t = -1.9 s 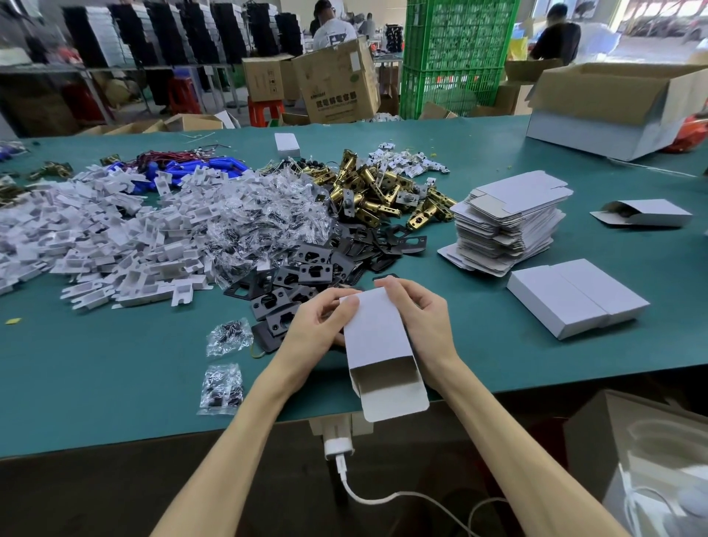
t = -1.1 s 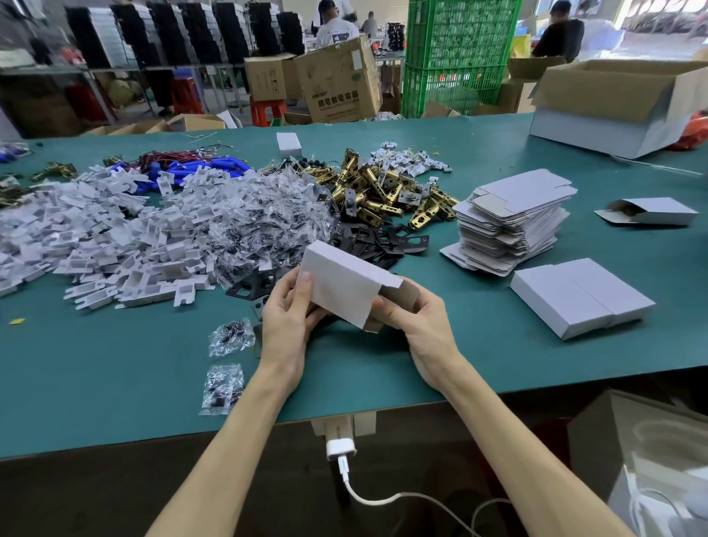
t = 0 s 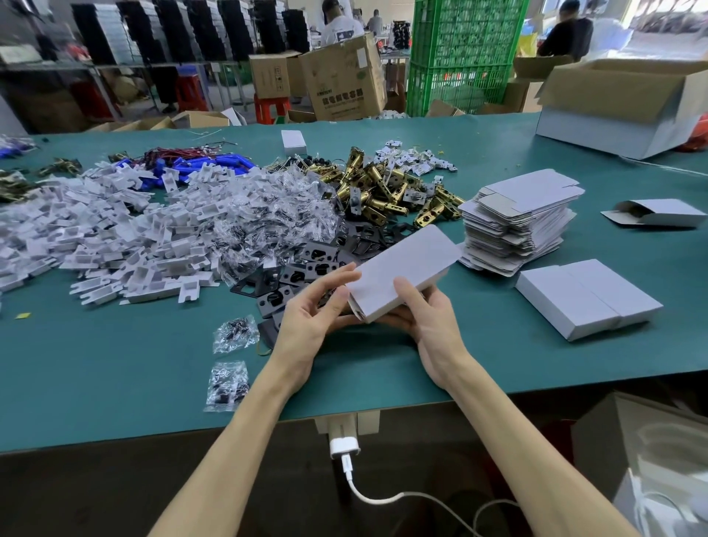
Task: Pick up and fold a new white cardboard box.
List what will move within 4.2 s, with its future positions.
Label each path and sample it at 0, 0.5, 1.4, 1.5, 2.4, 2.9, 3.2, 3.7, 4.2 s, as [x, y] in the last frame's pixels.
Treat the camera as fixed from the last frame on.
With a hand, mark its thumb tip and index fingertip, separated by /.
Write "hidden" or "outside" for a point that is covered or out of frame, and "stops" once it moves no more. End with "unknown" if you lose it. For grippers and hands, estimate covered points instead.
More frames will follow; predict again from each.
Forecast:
small white cardboard box: [398, 273] [391, 271] [382, 280] [380, 281] [375, 283] [364, 295] [357, 289] [384, 267] [355, 274]
left hand: [343, 286]/[354, 271] [346, 294]/[344, 277] [320, 285]/[337, 277] [318, 285]/[335, 277] [334, 299]/[342, 281] [329, 291]/[342, 282] [328, 288]/[343, 285] [347, 284]/[360, 272] [335, 276]/[345, 277]
right hand: [395, 278]/[391, 276] [391, 279]/[387, 275] [364, 311]/[366, 294] [364, 314]/[365, 295] [359, 313]/[364, 298] [343, 325]/[352, 305] [337, 325]/[358, 267] [359, 298]/[388, 269] [372, 295]/[378, 286]

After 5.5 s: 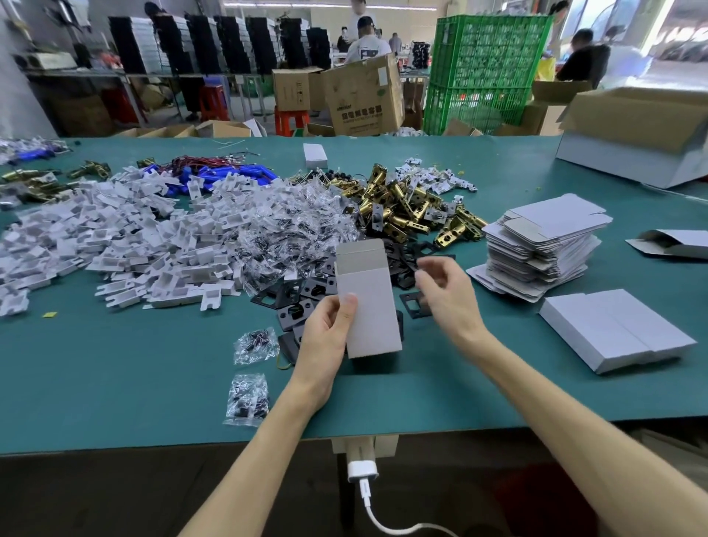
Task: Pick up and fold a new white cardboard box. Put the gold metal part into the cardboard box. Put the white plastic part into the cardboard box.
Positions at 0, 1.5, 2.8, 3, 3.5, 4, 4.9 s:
small white cardboard box: [368, 303] [381, 308] [398, 291] [389, 304] [390, 309] [391, 313] [386, 316]
white plastic part: [211, 298] [211, 298] [211, 298] [211, 298] [219, 290] [273, 274] hidden
left hand: [350, 295]/[359, 301] [365, 301]/[371, 296] [362, 319]/[363, 308] [369, 324]/[367, 316] unknown
right hand: [418, 273]/[417, 263] [423, 208]/[416, 213] [308, 291]/[299, 281] [257, 325]/[265, 305] [210, 317]/[204, 299] [275, 253]/[272, 258] [398, 270]/[394, 271]

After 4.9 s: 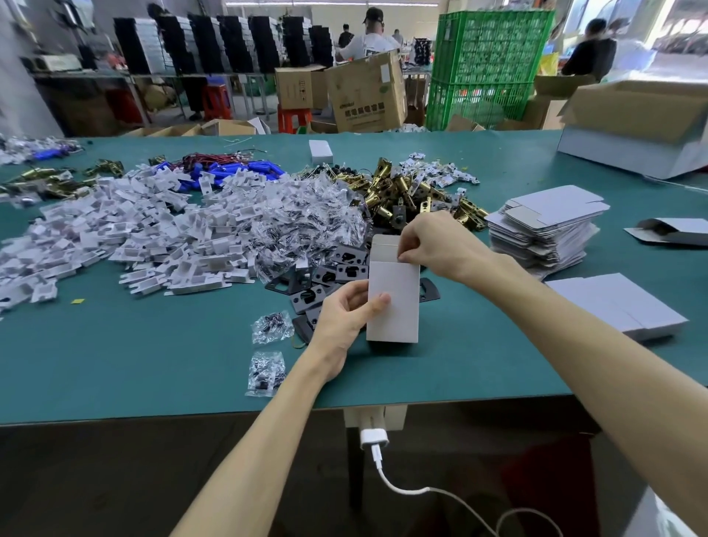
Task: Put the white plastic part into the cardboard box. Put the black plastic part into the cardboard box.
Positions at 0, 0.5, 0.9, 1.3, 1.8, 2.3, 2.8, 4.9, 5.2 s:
small white cardboard box: [394, 297] [392, 296] [391, 294] [391, 295] [391, 294] [390, 294] [392, 296] hidden [396, 279]
black plastic plate: [428, 290] [428, 290] [423, 290] [421, 292] [421, 280] [425, 262] [405, 221] hidden hidden
small clear bag of accessories: hidden hidden hidden hidden hidden hidden hidden [269, 270] [283, 249]
right hand: [404, 254]/[401, 256] [434, 238]/[433, 242] [416, 294]/[435, 277] [420, 298]/[424, 302] [426, 276]/[430, 278] [425, 271]/[427, 257] [402, 223]/[405, 217] [282, 273]/[281, 276] [305, 253]/[296, 266]

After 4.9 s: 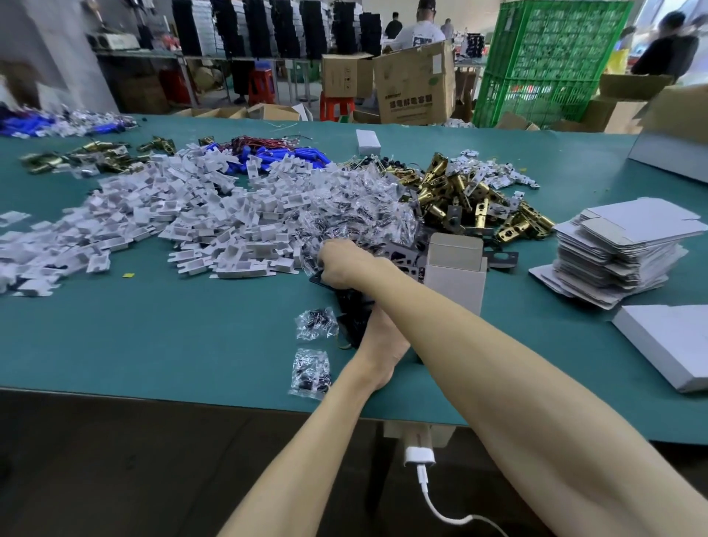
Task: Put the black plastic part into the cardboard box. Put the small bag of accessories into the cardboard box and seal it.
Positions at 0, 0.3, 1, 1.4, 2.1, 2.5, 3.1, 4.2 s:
small white cardboard box: hidden [453, 286] [451, 306] [450, 305] [449, 303] [448, 310] [446, 348] [457, 363]
small clear bag of accessories: [317, 264] [334, 242] [465, 259] [441, 261] hidden hidden hidden hidden
right hand: [330, 268]/[329, 270] [357, 249]/[346, 261] [465, 247]/[463, 243] [444, 255]/[451, 257] [463, 256]/[463, 247] [468, 294]/[474, 272] [466, 307]/[460, 307] [461, 316]/[457, 306]

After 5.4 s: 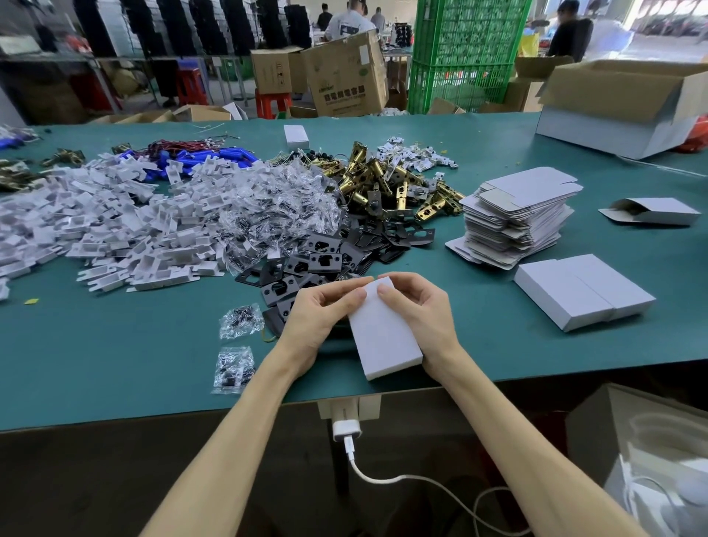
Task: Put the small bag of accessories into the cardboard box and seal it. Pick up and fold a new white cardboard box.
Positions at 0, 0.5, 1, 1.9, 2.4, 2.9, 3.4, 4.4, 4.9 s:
small white cardboard box: [384, 330] [385, 326] [375, 327] [498, 313] [547, 297] [556, 293] stops
small white cardboard box: [529, 186] [529, 186] [529, 186] [529, 186] [529, 186] [529, 186] [527, 185] [344, 273] [314, 263]
left hand: [363, 293]/[369, 284] [357, 290]/[366, 284] [351, 277]/[369, 285] [348, 278]/[372, 291] [349, 279]/[371, 291] [349, 278]/[372, 291] [346, 277]/[369, 292] [307, 262]/[347, 268] [303, 253]/[334, 259]
right hand: [381, 288]/[382, 284] [385, 284]/[387, 284] [342, 330]/[369, 274] [403, 307]/[422, 273] [460, 291]/[467, 264] [511, 249]/[506, 238] [517, 218]/[513, 207] [370, 294]/[366, 293] [349, 316]/[361, 266]

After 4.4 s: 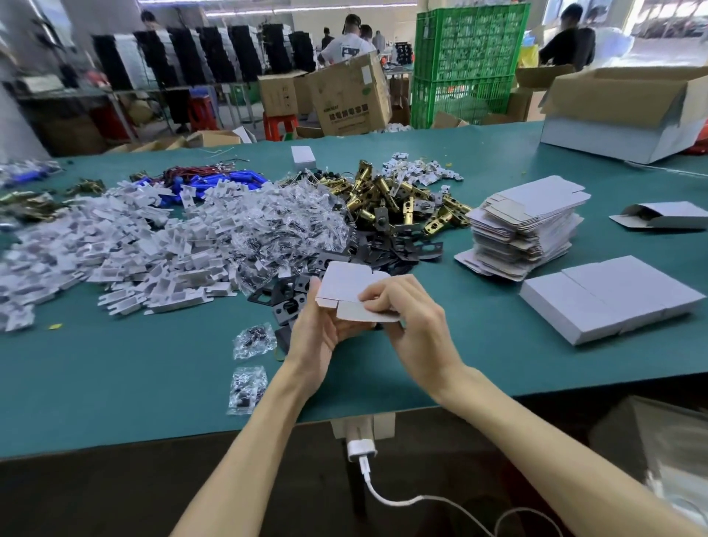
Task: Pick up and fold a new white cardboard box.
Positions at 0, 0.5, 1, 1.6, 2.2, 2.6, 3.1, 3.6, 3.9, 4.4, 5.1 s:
small white cardboard box: [354, 290] [324, 281] [346, 265] [366, 282] [337, 295] [328, 289] [327, 289] [342, 295] [353, 303] [366, 320] [366, 311]
left hand: [318, 280]/[357, 285] [313, 273]/[344, 276] [339, 283]/[359, 271] [332, 279]/[355, 280] [354, 301]/[373, 282] [347, 297]/[360, 278] [348, 304]/[358, 276] [347, 293]/[354, 289] [350, 292]/[362, 297] [356, 301]/[365, 301] [345, 291]/[339, 275]
right hand: [381, 311]/[376, 311] [361, 333]/[370, 283] [367, 319]/[364, 308] [374, 318]/[370, 320] [373, 339]/[374, 350] [373, 323]/[362, 324] [371, 316]/[357, 321] [377, 303]/[359, 314] [382, 308]/[369, 317] [386, 305]/[371, 318] [386, 296]/[380, 278]

